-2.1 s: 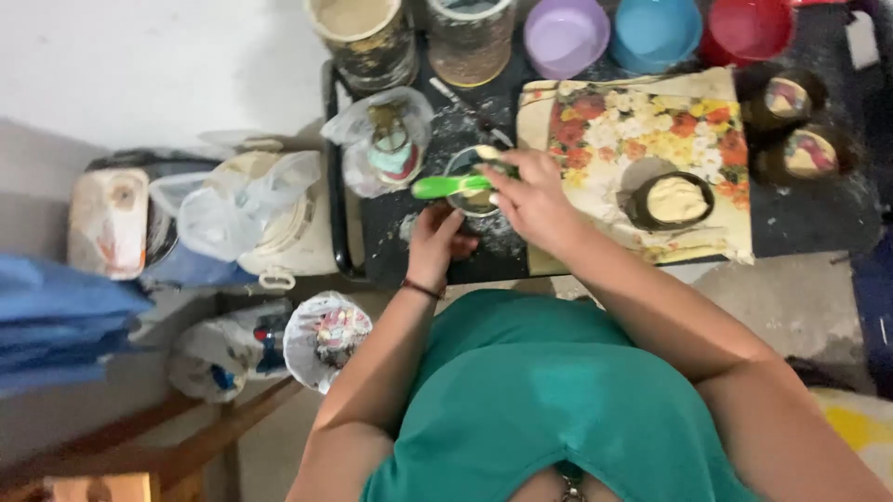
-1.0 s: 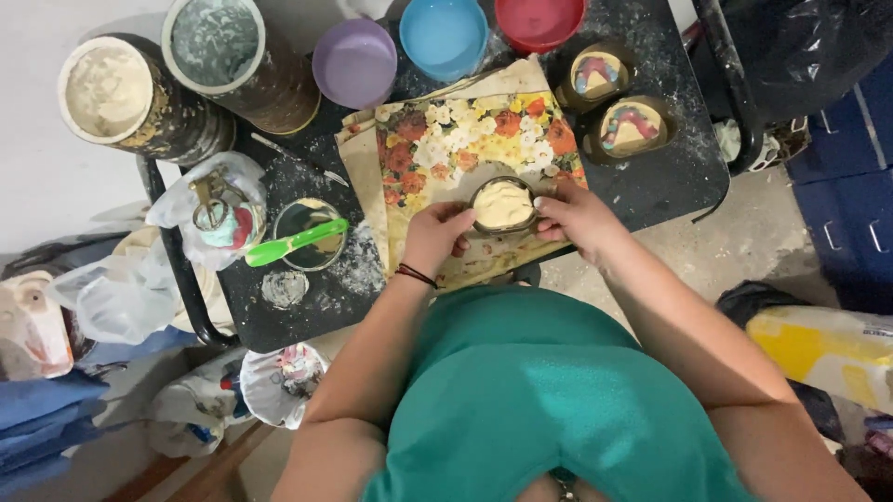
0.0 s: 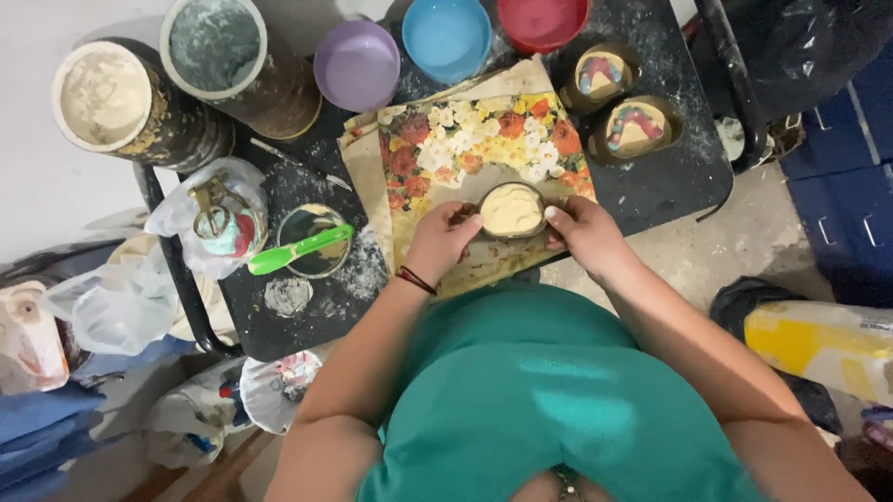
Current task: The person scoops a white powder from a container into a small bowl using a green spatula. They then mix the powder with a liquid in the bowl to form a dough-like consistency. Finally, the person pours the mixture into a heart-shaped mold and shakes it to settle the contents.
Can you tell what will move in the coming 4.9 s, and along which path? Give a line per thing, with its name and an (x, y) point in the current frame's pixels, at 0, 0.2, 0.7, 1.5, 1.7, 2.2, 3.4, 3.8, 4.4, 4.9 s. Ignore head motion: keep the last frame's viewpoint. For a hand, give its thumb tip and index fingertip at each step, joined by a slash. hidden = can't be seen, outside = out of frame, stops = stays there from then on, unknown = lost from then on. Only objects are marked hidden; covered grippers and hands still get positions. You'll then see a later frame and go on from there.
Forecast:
metal mold filled with cream paste: (511, 211) (511, 209) (512, 208) (514, 208) (513, 207) (513, 205) (512, 208) (508, 210) (485, 224) (451, 253)
left hand: (482, 216)/(468, 211) (481, 215)/(464, 210) (481, 214)/(465, 208) (485, 213)/(468, 208) (481, 215)/(470, 211) (479, 210)/(466, 206) (479, 212)/(472, 211) (479, 214)/(465, 212) (363, 247)/(338, 222) (359, 260)/(310, 194)
right hand: (550, 207)/(553, 217) (550, 204)/(553, 214) (548, 207)/(553, 212) (553, 201)/(553, 207) (552, 202)/(553, 209) (552, 201)/(554, 209) (549, 202)/(552, 211) (544, 202)/(544, 211) (460, 183)/(493, 195) (372, 258)/(358, 252)

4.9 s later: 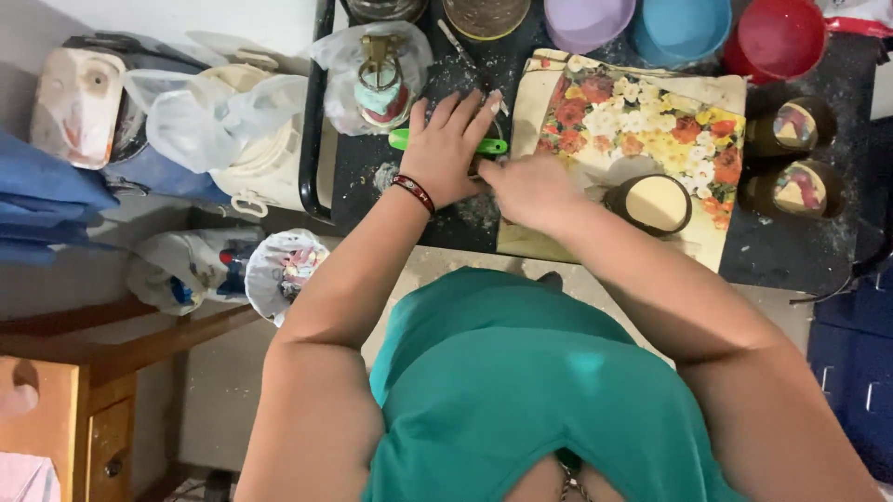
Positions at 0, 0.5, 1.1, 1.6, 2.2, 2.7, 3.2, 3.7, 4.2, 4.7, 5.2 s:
metal mold filled with cream paste: (653, 205) (653, 205) (653, 205) (653, 205) (653, 205) (675, 206) (681, 200) (679, 199) (676, 200) (675, 199) (668, 200)
left hand: (488, 185)/(497, 96) (490, 181)/(501, 92) (492, 192)/(499, 94) (484, 176)/(498, 92) (490, 190)/(503, 90) (619, 200)/(601, 187) (633, 197)/(615, 192) stops
right hand: (507, 188)/(492, 177) (615, 207)/(573, 194) (642, 255)/(648, 248) (512, 207)/(483, 170) (572, 236)/(562, 216) (681, 222)/(675, 222) (680, 217)/(674, 221) stops

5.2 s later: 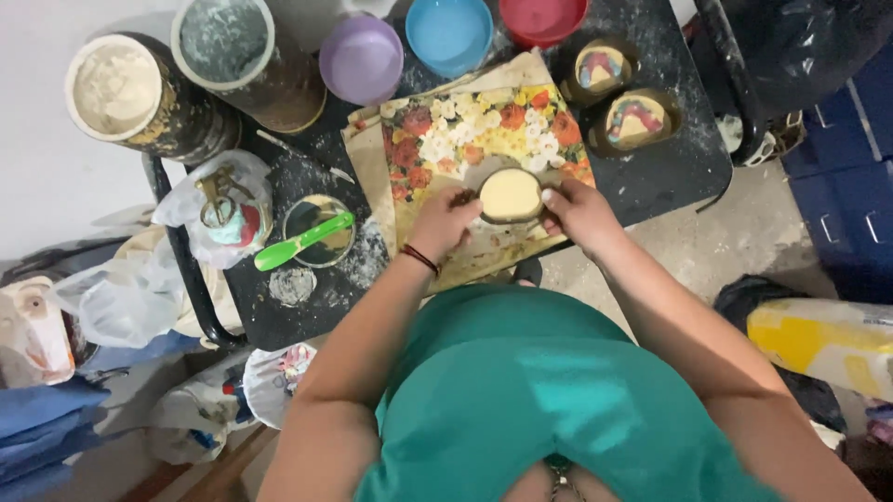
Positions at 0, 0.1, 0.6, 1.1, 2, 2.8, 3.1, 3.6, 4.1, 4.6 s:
left hand: (482, 204)/(472, 202) (478, 204)/(469, 202) (480, 202)/(472, 202) (482, 205)/(473, 205) (353, 235)/(321, 207) (363, 247)/(315, 182) (359, 246)/(314, 186) (363, 249)/(315, 183) (365, 244)/(312, 184) (360, 251)/(319, 181)
right hand: (543, 190)/(543, 200) (545, 194)/(546, 203) (544, 193)/(546, 199) (544, 196)/(546, 200) (463, 173)/(486, 191) (415, 230)/(369, 243) (494, 228)/(467, 236) (426, 261)/(418, 254) (385, 262)/(346, 247) (430, 262)/(401, 230)

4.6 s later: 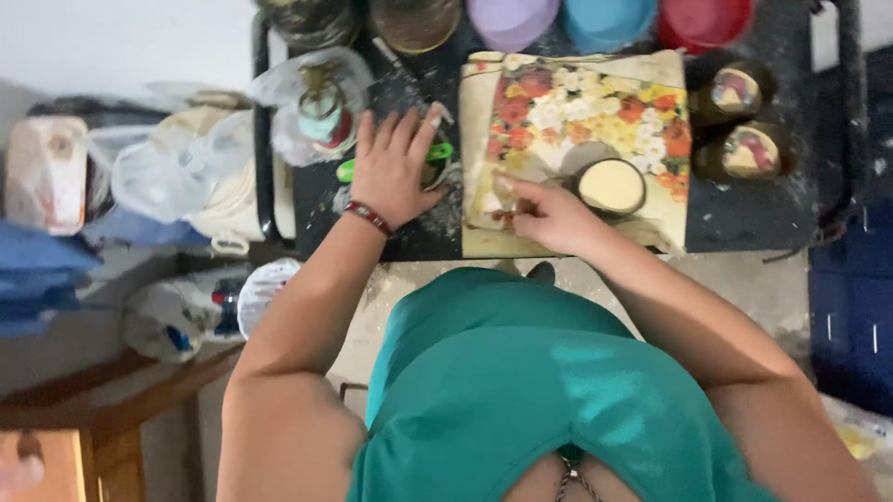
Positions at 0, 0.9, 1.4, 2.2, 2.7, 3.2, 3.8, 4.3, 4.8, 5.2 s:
left hand: (439, 193)/(437, 107) (574, 189)/(552, 180) (577, 186)/(564, 186) (577, 181)/(561, 181) (580, 186)/(565, 187) (586, 181)/(570, 183) (580, 184)/(567, 180) (581, 189)/(565, 185) (570, 195)/(554, 173) (470, 179)/(452, 141)
right hand: (513, 224)/(491, 185) (639, 200)/(635, 205) (641, 195)/(636, 203) (645, 194)/(640, 200) (646, 192)/(639, 199) (653, 189)/(644, 196) (650, 194)/(645, 200) (651, 195)/(644, 201) (652, 180)/(646, 190) (574, 152)/(592, 172)

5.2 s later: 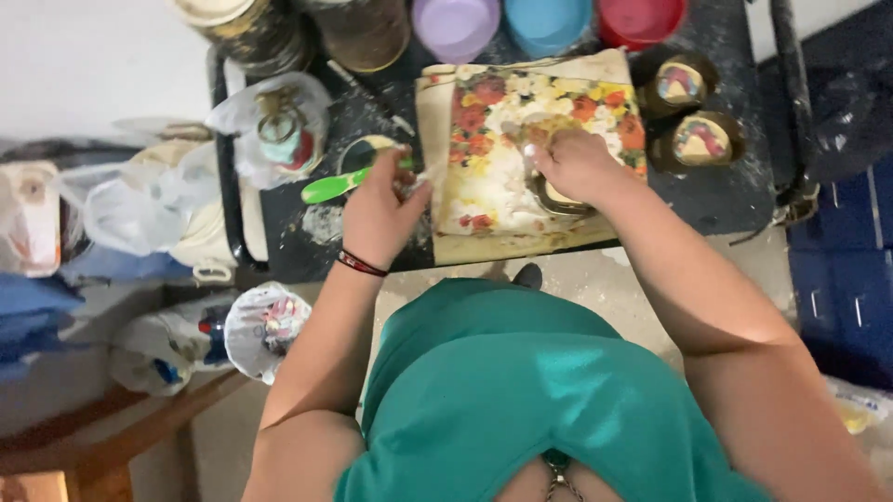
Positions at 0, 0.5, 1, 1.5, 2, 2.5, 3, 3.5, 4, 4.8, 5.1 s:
left hand: (428, 189)/(409, 154) (408, 206)/(383, 119) (409, 194)/(383, 118) (411, 192)/(389, 118) (415, 194)/(388, 117) (412, 192)/(381, 118) (417, 208)/(386, 113) (351, 183)/(347, 158) (424, 181)/(424, 158) (409, 229)/(389, 130) (398, 192)/(386, 120)
right hand: (531, 155)/(553, 172) (423, 201)/(405, 187) (426, 201)/(393, 186) (549, 240)/(523, 209) (550, 243)/(554, 237) (447, 214)/(401, 183) (463, 219)/(437, 178) (517, 231)/(496, 184) (621, 168)/(625, 174) (433, 215)/(416, 200) (441, 203)/(413, 191)

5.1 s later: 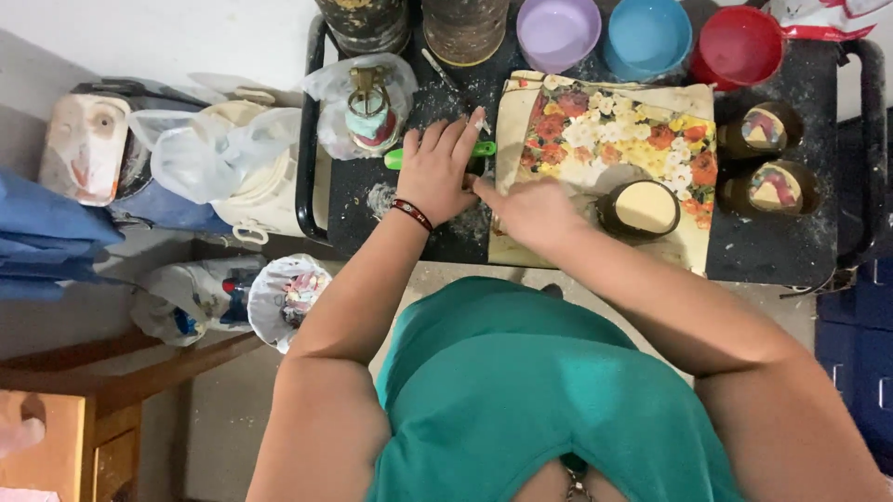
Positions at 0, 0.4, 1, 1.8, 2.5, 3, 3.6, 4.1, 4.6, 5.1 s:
metal mold filled with cream paste: (643, 209) (643, 209) (647, 208) (655, 206) (656, 206) (663, 203) (654, 206) (747, 323) outside outside
left hand: (467, 182)/(479, 110) (480, 185)/(481, 111) (600, 208)/(585, 192) (606, 202)/(593, 202) (610, 203)/(593, 199) (610, 201)/(588, 184) (527, 242)/(519, 209) (573, 272)/(572, 239) (860, 436)/(876, 406) outside
right hand: (508, 200)/(483, 184) (497, 221)/(474, 175) (679, 222)/(669, 225) (671, 215)/(667, 217) (674, 216)/(668, 219) (685, 213)/(697, 197) (631, 243)/(628, 168) (696, 342)/(744, 277) outside outside

